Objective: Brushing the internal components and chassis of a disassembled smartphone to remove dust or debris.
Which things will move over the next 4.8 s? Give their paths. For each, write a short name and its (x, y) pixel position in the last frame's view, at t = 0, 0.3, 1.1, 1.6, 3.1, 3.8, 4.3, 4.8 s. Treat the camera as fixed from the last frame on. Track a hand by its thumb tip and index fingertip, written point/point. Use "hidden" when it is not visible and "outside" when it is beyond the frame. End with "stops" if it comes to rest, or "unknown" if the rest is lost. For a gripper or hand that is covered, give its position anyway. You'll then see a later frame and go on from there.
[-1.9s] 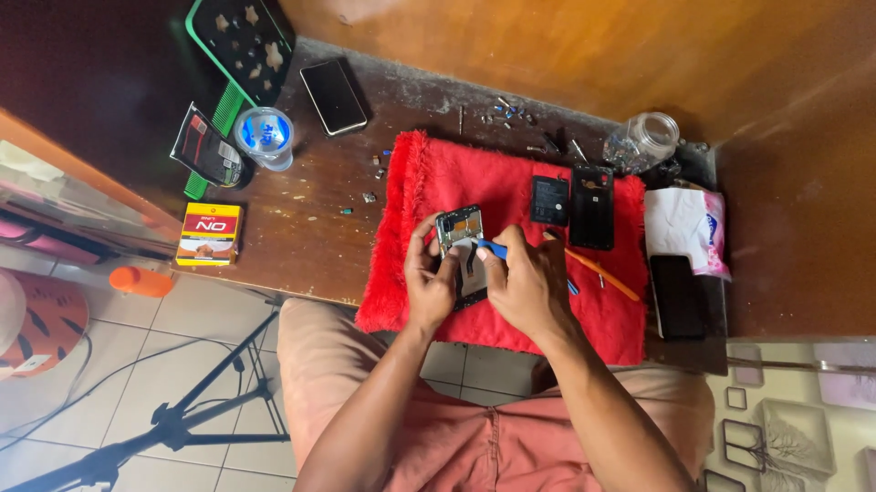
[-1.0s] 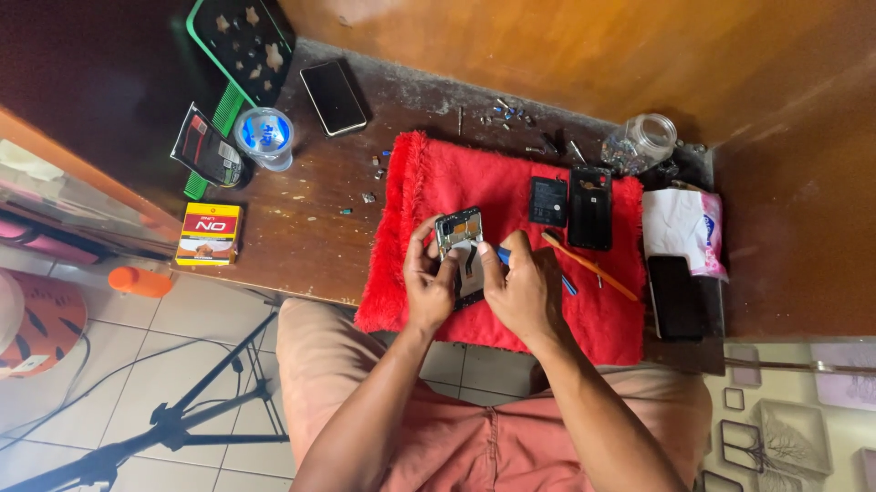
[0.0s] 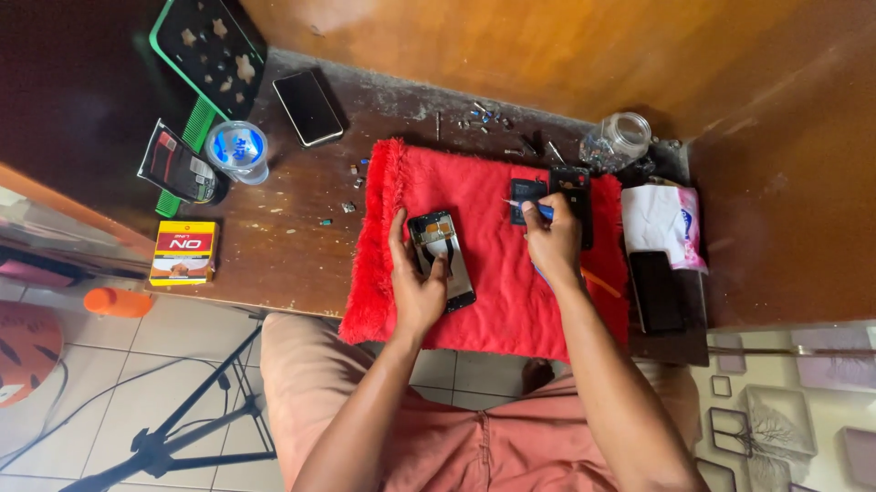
blue-handled screwdriver: (538, 208) (544, 210) (485, 253) (484, 254) (474, 248) (474, 246) (481, 243) (486, 252)
left hand: (448, 261)/(404, 209) (446, 258)/(430, 227) (444, 249)/(446, 238) (446, 253)/(443, 244) (433, 247)/(425, 219) (438, 249)/(429, 220) stops
right hand: (531, 203)/(538, 203) (535, 203)/(540, 204) (489, 252)/(489, 257) (488, 251)/(487, 257) (462, 250)/(466, 240) (467, 251)/(472, 237) (471, 246)/(483, 234) (463, 249)/(492, 248)

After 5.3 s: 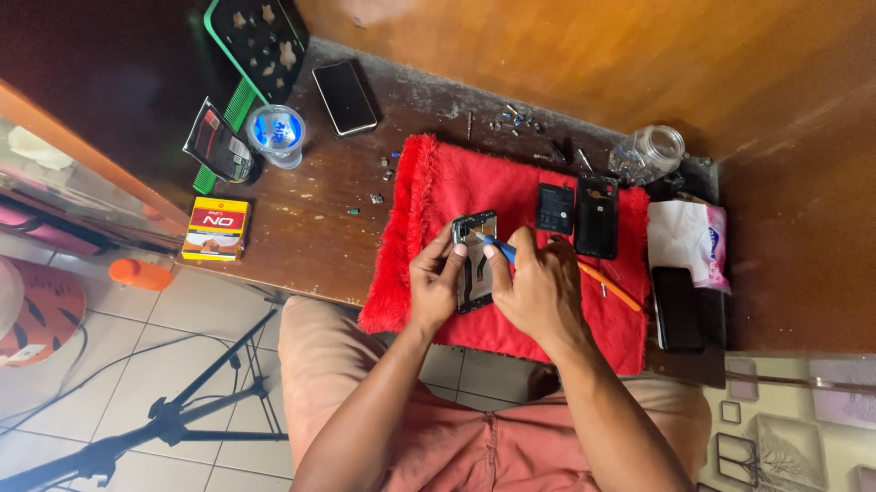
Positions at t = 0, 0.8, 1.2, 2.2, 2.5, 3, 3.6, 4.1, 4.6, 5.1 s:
opened smartphone chassis: (476, 260) (477, 260) (477, 260) (478, 262) (479, 262) (479, 262) (466, 250) (467, 239) (491, 245) (482, 242)
blue-handled screwdriver: (504, 249) (505, 245) (509, 249) (501, 252) (501, 253) (505, 255) (555, 256) (560, 273) stops
black phone back cover: (595, 217) (595, 217) (595, 217) (595, 217) (595, 217) (595, 217) (595, 217) (595, 217) (614, 199) (537, 255)
left hand: (465, 248)/(457, 218) (466, 249)/(458, 217) (467, 249)/(460, 219) (465, 247)/(458, 217) (469, 248)/(463, 217) (469, 251)/(463, 217) (442, 236)/(434, 209) (448, 234)/(429, 201) (473, 228)/(457, 180) (567, 251)/(561, 241)
right hand: (489, 251)/(513, 255) (495, 247)/(507, 239) (487, 250)/(517, 247) (489, 261)/(513, 259) (493, 259)/(511, 253) (493, 258)/(513, 254) (549, 258)/(556, 252) (580, 260)/(587, 251) (640, 224)/(649, 221) (550, 282)/(559, 277)

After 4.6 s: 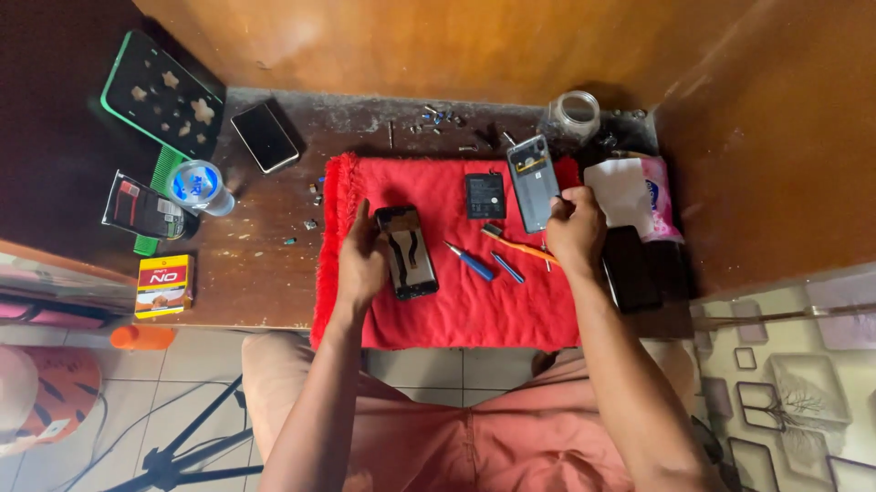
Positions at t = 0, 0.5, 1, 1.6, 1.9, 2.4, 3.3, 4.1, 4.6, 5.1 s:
orange toothbrush: (527, 249) (527, 249) (520, 250) (561, 213) (560, 219) (482, 249) (476, 259) (466, 290) (430, 304) (458, 286)
black phone battery: (485, 195) (485, 195) (485, 195) (471, 202) (472, 203) (445, 233) (434, 270) (408, 302) (411, 298) (399, 292)
black phone back cover: (534, 183) (447, 251) (438, 298) (501, 247) stops
left hand: (385, 239)/(363, 201) (465, 240)/(459, 233) (451, 299)/(444, 287) (475, 215)/(481, 204) (485, 215)/(455, 192) (443, 238)/(443, 224) (420, 282)/(418, 257) (343, 268)/(431, 235) (334, 269)/(433, 229) (324, 274)/(407, 220)
right hand: (557, 200)/(565, 196) (474, 273)/(482, 267) (519, 261)/(524, 249) (560, 231)/(570, 226) (555, 233)/(565, 228) (486, 267)/(490, 254) (486, 274)/(485, 272) (474, 305)/(477, 294) (438, 316)/(441, 310) (469, 300)/(471, 291)

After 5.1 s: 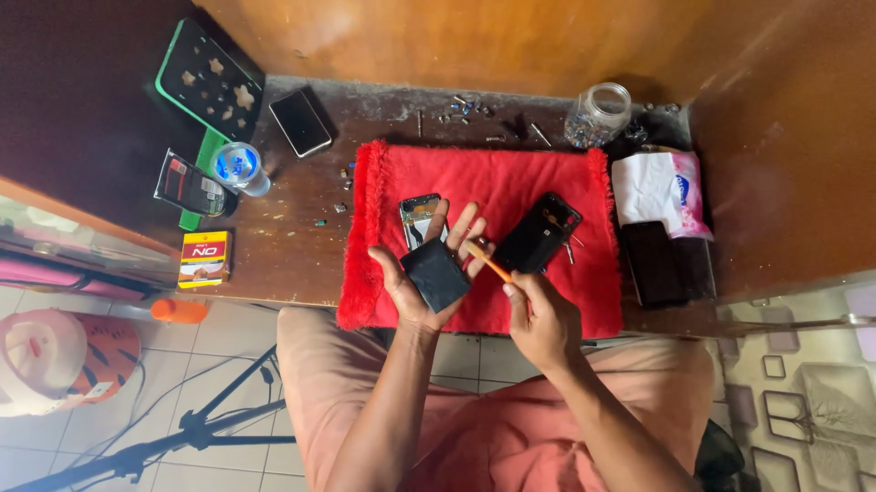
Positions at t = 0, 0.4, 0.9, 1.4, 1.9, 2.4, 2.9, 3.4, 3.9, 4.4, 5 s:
orange toothbrush: (500, 272) (500, 273) (502, 261) (494, 235) (458, 264) (487, 243) (468, 266) (517, 197) (469, 225) (429, 267) (433, 265)
black phone battery: (435, 275) (425, 272) (454, 288) (449, 255) (446, 249) (420, 237) (441, 265) (481, 214) (473, 215) stops
left hand: (363, 252)/(447, 200) (386, 240)/(412, 204) (448, 262)/(448, 222) (447, 257)/(441, 228) (443, 254)/(441, 232) (392, 243)/(400, 228) (430, 265)/(435, 253) (432, 253)/(387, 222) (412, 244)/(396, 217) (429, 263)/(399, 223) (431, 266)/(402, 225)
right hand: (507, 286)/(509, 277) (509, 290)/(510, 283) (471, 292)/(476, 287) (494, 256)/(502, 241) (465, 276)/(471, 270) (490, 257)/(497, 249) (459, 283)/(473, 272) (494, 222)/(499, 220) (482, 245)/(482, 234) (437, 276)/(440, 269) (440, 272)/(443, 270)

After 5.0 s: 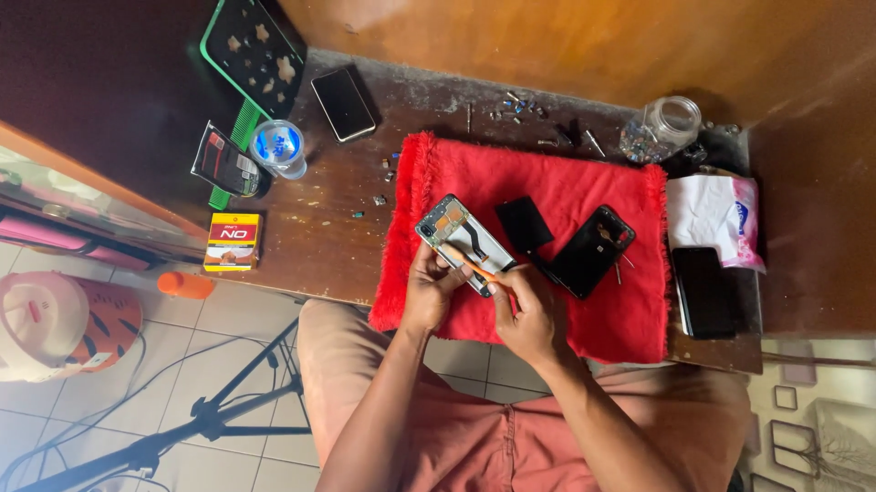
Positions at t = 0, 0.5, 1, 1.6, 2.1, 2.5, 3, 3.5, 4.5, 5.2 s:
opened smartphone chassis: (465, 245) (468, 247) (472, 245) (477, 245) (485, 256) (478, 247) (463, 229) (458, 232) (470, 232) (476, 234)
orange toothbrush: (483, 273) (490, 264) (498, 255) (497, 278) (518, 290) (523, 286) (506, 271) (474, 278) (510, 288) (485, 272)
left hand: (471, 271)/(444, 224) (473, 272)/(449, 227) (471, 272)/(450, 229) (421, 233)/(460, 218) (444, 232)/(466, 232) (437, 229)/(457, 225) (420, 241)/(432, 229) (412, 243)/(420, 223) (420, 234)/(435, 222) (424, 238)/(440, 228)
right hand: (490, 282)/(494, 280) (497, 271)/(500, 271) (508, 265)/(512, 266) (514, 283)/(512, 284) (535, 293)/(539, 297) (541, 292)/(540, 295) (520, 285)/(522, 280) (483, 285)/(484, 285) (524, 297)/(521, 298) (498, 281)/(498, 283)

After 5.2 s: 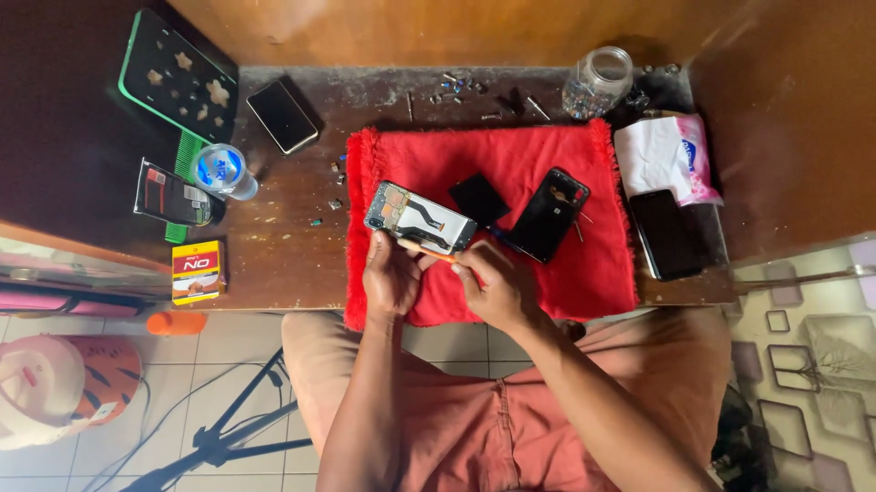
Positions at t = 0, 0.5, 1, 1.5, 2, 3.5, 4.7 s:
orange toothbrush: (441, 256) (479, 235) (450, 229) (479, 236) (460, 259) (472, 230) (455, 228)
left hand: (381, 234)/(394, 221) (377, 229)/(392, 213) (385, 229)/(400, 215) (375, 228)/(388, 213) (370, 229)/(382, 214) (375, 232)/(385, 214) (363, 228)/(388, 203)
right hand: (455, 262)/(455, 264) (495, 246)/(493, 247) (466, 235)/(463, 236) (489, 246)/(490, 246) (475, 269)/(474, 269) (481, 241)/(482, 241) (465, 241)/(467, 239)

